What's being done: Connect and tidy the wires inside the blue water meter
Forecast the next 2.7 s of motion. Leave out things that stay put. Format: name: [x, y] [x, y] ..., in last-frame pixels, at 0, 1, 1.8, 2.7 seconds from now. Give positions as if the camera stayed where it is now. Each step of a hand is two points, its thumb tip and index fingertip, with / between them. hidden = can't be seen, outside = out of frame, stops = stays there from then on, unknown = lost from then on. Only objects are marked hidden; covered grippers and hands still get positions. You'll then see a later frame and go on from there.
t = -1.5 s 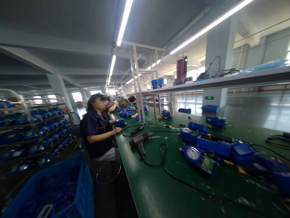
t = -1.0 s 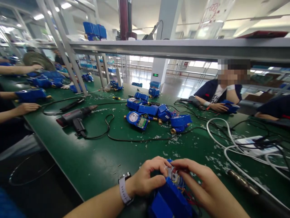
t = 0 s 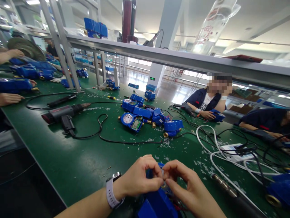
right hand: [165, 176]/[163, 177] [162, 172]/[161, 169] [166, 179]/[166, 186] [162, 176]/[161, 181]

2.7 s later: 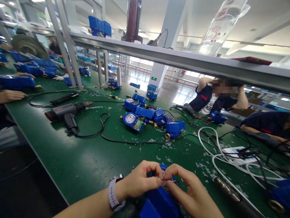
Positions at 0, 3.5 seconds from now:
bunch of thin coloured meter wires: [164, 178] [168, 187]
left hand: [166, 183]/[159, 183] [166, 177]/[156, 185]

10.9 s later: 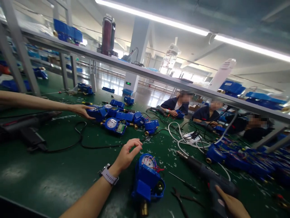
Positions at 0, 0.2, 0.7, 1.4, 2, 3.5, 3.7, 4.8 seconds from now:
dark grey heat gun with metal nozzle: [211, 179] [206, 174] [191, 158] stops
bunch of thin coloured meter wires: [155, 165] [155, 165] [151, 163] stops
left hand: [140, 147]/[141, 150] [144, 152]/[147, 156] [150, 159]/[149, 161] [148, 159]/[148, 158] [150, 160]/[151, 160] [148, 159]/[147, 161] [149, 158]/[147, 161] [149, 158]/[144, 165]
right hand: [215, 187]/[220, 190] [209, 173]/[212, 173] [152, 157]/[151, 157] [152, 158]/[152, 159] [153, 154]/[155, 157] [150, 152]/[151, 163] [152, 150]/[152, 159] [155, 153]/[151, 153]

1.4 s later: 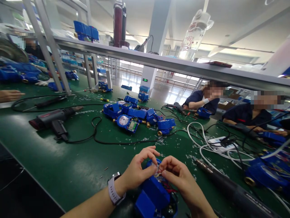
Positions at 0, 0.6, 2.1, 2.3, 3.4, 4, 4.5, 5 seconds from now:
left hand: [157, 169]/[156, 167] [159, 171]/[159, 172] [156, 169]/[155, 171] [157, 168]/[155, 171] [156, 169]/[150, 176] [157, 171]/[154, 173] [157, 165]/[150, 174] [152, 156]/[150, 177]
right hand: [161, 171]/[161, 170] [162, 165]/[165, 168] [159, 161]/[159, 175] [161, 159]/[161, 170] [165, 164]/[161, 162] [158, 168]/[156, 173] [159, 170]/[156, 169] [153, 166]/[154, 167]

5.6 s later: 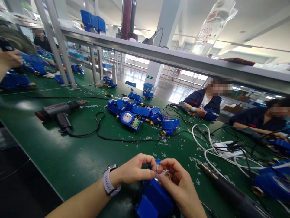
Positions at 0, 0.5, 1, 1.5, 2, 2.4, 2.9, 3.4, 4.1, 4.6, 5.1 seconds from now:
bunch of thin coloured meter wires: [161, 172] [162, 173] [162, 173] [162, 175] [161, 173] [163, 173] [163, 174] [164, 174] [165, 179] [163, 177] [163, 175]
left hand: [158, 177]/[154, 175] [162, 177]/[155, 176] [163, 179]/[157, 178] [160, 181]/[155, 179] [164, 181]/[156, 179] stops
right hand: [157, 172]/[159, 167] [159, 172]/[158, 171] [162, 171]/[159, 170] [168, 171]/[167, 164] [161, 173]/[161, 170] [161, 171]/[161, 172] [161, 174]/[161, 171] [162, 174]/[162, 174] [162, 178]/[163, 178] [162, 179]/[160, 178] [160, 175]/[161, 176]

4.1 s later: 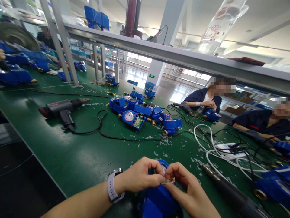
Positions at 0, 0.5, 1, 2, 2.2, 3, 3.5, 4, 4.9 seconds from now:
bunch of thin coloured meter wires: [168, 179] [167, 177] [167, 176] [166, 176] [165, 175] [166, 173] [167, 174] [166, 173] [164, 175]
left hand: [164, 180]/[162, 180] [166, 183]/[161, 181] [166, 181]/[160, 179] [162, 183]/[159, 181] [163, 183]/[158, 180] [163, 182]/[162, 179] [169, 178]/[161, 179] [162, 180]/[158, 180] [165, 177]/[155, 181]
right hand: [165, 179]/[166, 179] [165, 179]/[163, 179] [163, 175]/[164, 176] [163, 174]/[164, 171] [163, 173]/[163, 172] [169, 170]/[169, 165] [163, 177]/[162, 165] [164, 171]/[166, 160] [197, 178]/[188, 185]

